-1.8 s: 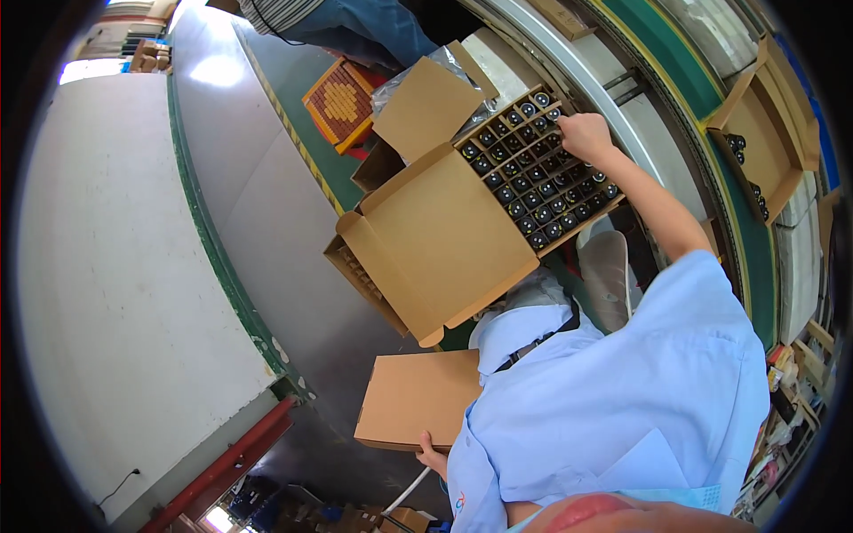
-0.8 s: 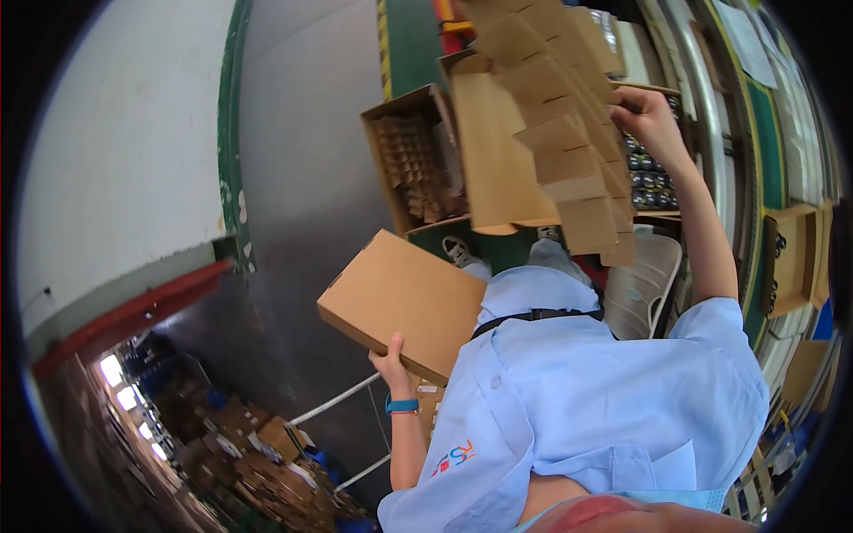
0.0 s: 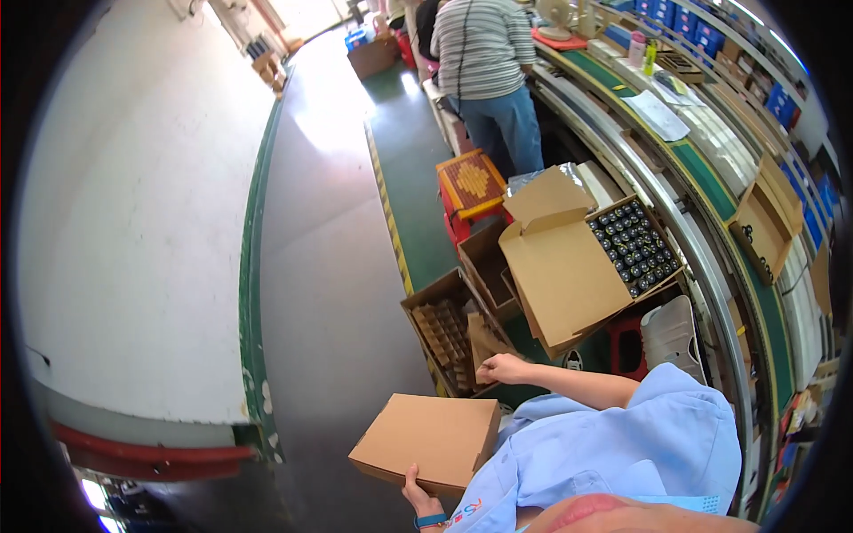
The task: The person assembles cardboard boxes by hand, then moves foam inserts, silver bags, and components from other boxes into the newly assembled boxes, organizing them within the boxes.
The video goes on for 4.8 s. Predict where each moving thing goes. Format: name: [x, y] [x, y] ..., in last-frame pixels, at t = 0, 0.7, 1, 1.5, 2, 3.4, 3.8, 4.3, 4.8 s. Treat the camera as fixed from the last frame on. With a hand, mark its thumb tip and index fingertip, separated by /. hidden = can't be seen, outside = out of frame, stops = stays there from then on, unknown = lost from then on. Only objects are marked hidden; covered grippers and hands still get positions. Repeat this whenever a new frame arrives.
flat lidded cardboard box of components: [426, 441] [609, 246] [642, 225] [635, 236] [652, 211] [632, 238] stops
cardboard divider grid: hidden hidden hidden hidden hidden [641, 234] [634, 247] [634, 250] [646, 213]
flat silver foil bag: hidden hidden hidden hidden hidden [575, 276] [584, 271] [499, 305] [455, 358]
left hand: [414, 469]/[416, 462] [597, 295]/[553, 287] [643, 248]/[614, 253] [613, 241]/[608, 244] [654, 203]/[646, 202] [547, 299]/[526, 305] [569, 291]/[553, 294] [515, 348]/[504, 342] [478, 405]/[481, 395]
right hand: [478, 372]/[482, 375] [610, 233]/[588, 251] [649, 216]/[631, 229] [641, 235]/[629, 255] [658, 203]/[649, 224] [611, 245]/[605, 237] [630, 208]/[629, 205] [645, 204]/[646, 200] [668, 169]/[665, 164]

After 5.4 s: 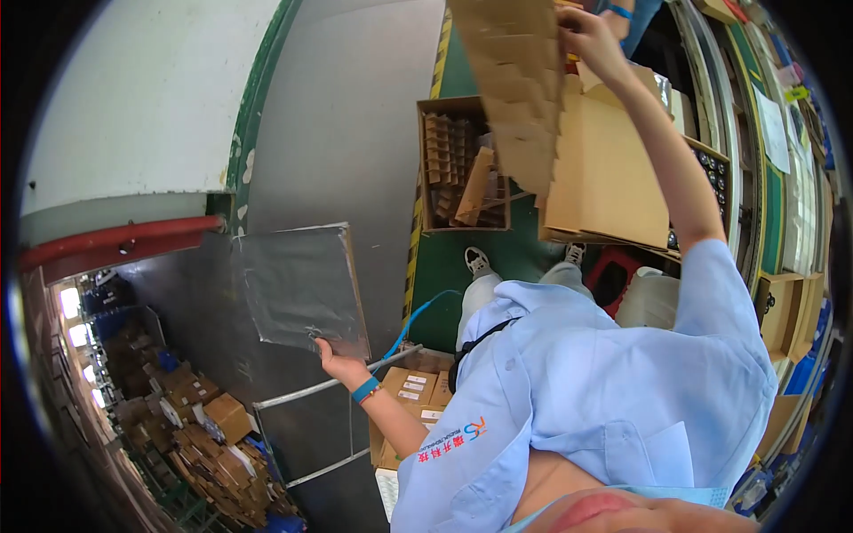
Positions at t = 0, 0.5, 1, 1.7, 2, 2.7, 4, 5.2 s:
cardboard divider grid: [513, 83] [496, 201] [496, 201] hidden hidden hidden hidden hidden
flat silver foil bag: [304, 290] [336, 269] [257, 217] [283, 160] [298, 106] [620, 71] outside [412, 70]
stack of cardboard sheets and silver bags: [637, 83] [637, 83] [637, 83] [637, 83] [637, 83] [616, 91] [519, 4] [495, 40]
left hand: [318, 338]/[323, 327] [330, 309]/[334, 306] [248, 263]/[257, 259] [264, 201]/[261, 197] [275, 145]/[276, 141] [592, 35]/[594, 29] [452, 19]/[455, 23] [401, 152]/[395, 129]
right hand: [555, 29]/[551, 27] [505, 168]/[503, 163] [605, 212]/[610, 192] [589, 208]/[591, 181] [608, 185]/[608, 169] [692, 118]/[696, 121] [624, 187]/[639, 170] [619, 186]/[628, 160]

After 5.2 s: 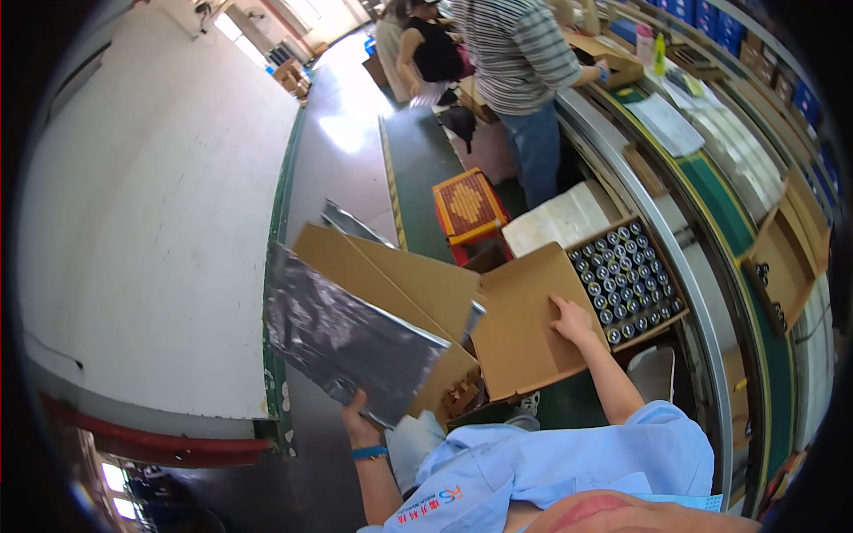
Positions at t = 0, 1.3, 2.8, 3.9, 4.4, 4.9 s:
flat silver foil bag: [349, 336] [295, 439] [268, 307] [255, 455] [257, 510] outside
stack of cardboard sheets and silver bags: [393, 286] [293, 395] [274, 268] [270, 488] [266, 532] outside
left hand: [360, 393]/[356, 375] [300, 478]/[297, 461] [253, 312]/[263, 308] [247, 433]/[257, 437] [262, 506]/[269, 508] outside
right hand: [555, 324]/[553, 297] [307, 436]/[323, 420] [273, 311]/[286, 301] [245, 458]/[257, 460] [241, 500]/[252, 503] [242, 532]/[250, 529]

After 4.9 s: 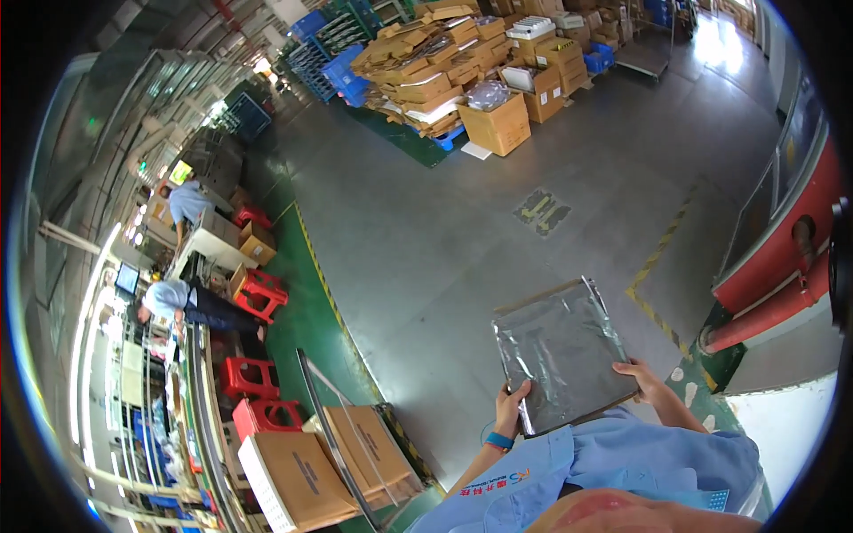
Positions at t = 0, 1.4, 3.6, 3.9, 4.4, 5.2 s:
flat silver foil bag: [562, 356] [425, 102] [331, 76] [345, 68] [358, 59] [371, 44]
stack of cardboard sheets and silver bags: [553, 296] [441, 86] [338, 79] [350, 72] [366, 58] [377, 43]
left hand: [527, 382]/[523, 380] [387, 124]/[390, 131] [323, 79]/[326, 81] [335, 72]/[338, 74] [347, 62]/[350, 62] [360, 47]/[365, 47]
right hand: [614, 364]/[612, 361] [443, 96]/[446, 100] [363, 78]/[363, 78] [364, 71]/[366, 75] [355, 75]/[355, 75] [354, 74]/[357, 74]

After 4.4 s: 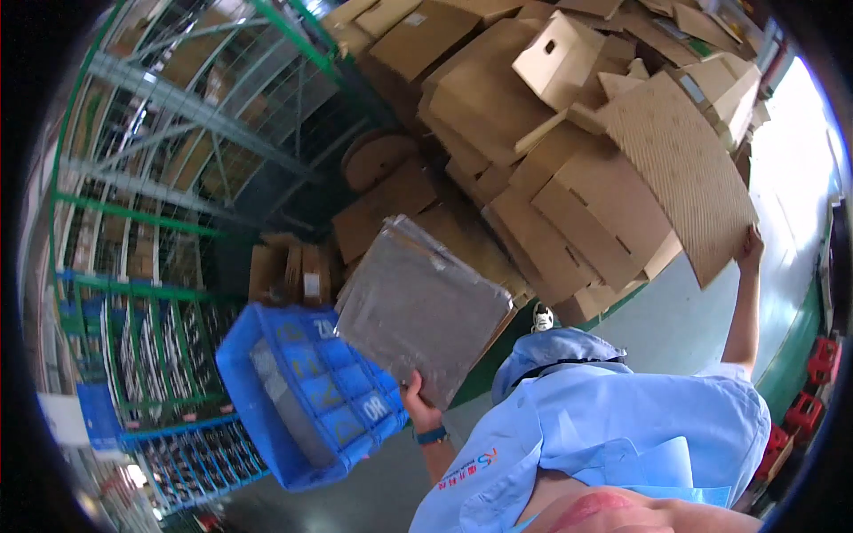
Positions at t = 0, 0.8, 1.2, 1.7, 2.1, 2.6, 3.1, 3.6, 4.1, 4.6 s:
flat silver foil bag: [421, 312] [410, 197] [562, 235] [676, 353] [699, 357] [685, 247] [671, 223] hidden hidden hidden
stack of cardboard sheets and silver bags: [460, 264] [450, 157] [646, 211] [733, 348] [711, 393] [706, 281] [665, 238] hidden hidden hidden
large patterned cardboard sheet: [680, 173] [631, 200] [668, 216] [668, 216] [668, 211] [684, 188] [640, 187] [629, 184] [659, 211] [652, 176]
left hand: [414, 373]/[406, 361] [376, 263]/[382, 246] [483, 283]/[487, 256] [638, 320]/[645, 319] [617, 275]/[626, 272] [642, 255]/[649, 244] [640, 271]/[655, 269] [585, 186]/[550, 155] [582, 223]/[571, 215] [622, 235]/[614, 225]
right hand: [749, 225]/[747, 226] [715, 250]/[712, 242] [688, 315]/[663, 300] [689, 403]/[685, 400] [700, 392]/[695, 392] [693, 290]/[687, 284] [653, 257]/[647, 254] [682, 258]/[670, 257] [729, 224]/[723, 216] [747, 191]/[749, 187]

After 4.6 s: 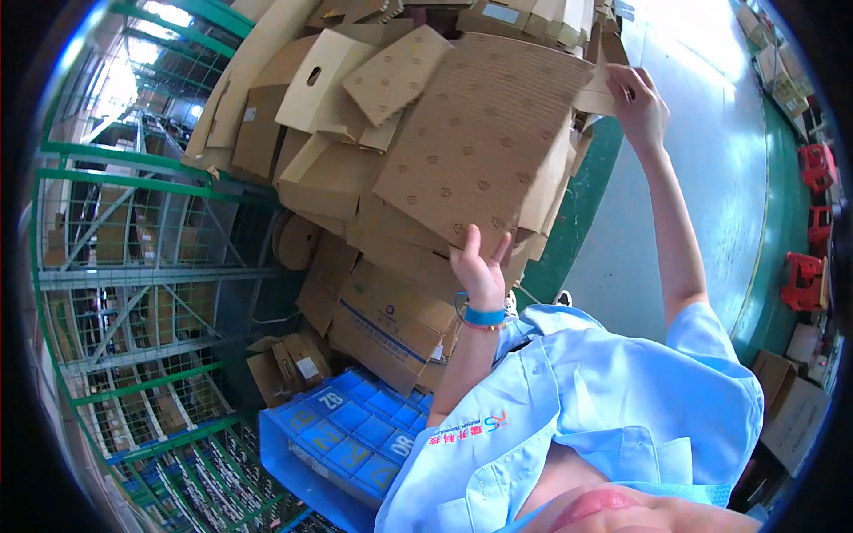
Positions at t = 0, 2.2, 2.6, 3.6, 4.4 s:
large patterned cardboard sheet: [480, 144] [627, 42] hidden hidden hidden
left hand: [475, 226]/[469, 217] [735, 114]/[731, 113] unknown
right hand: [609, 81]/[611, 74] [744, 275]/[744, 275] [775, 163]/[775, 167] [766, 69]/[765, 70] unknown

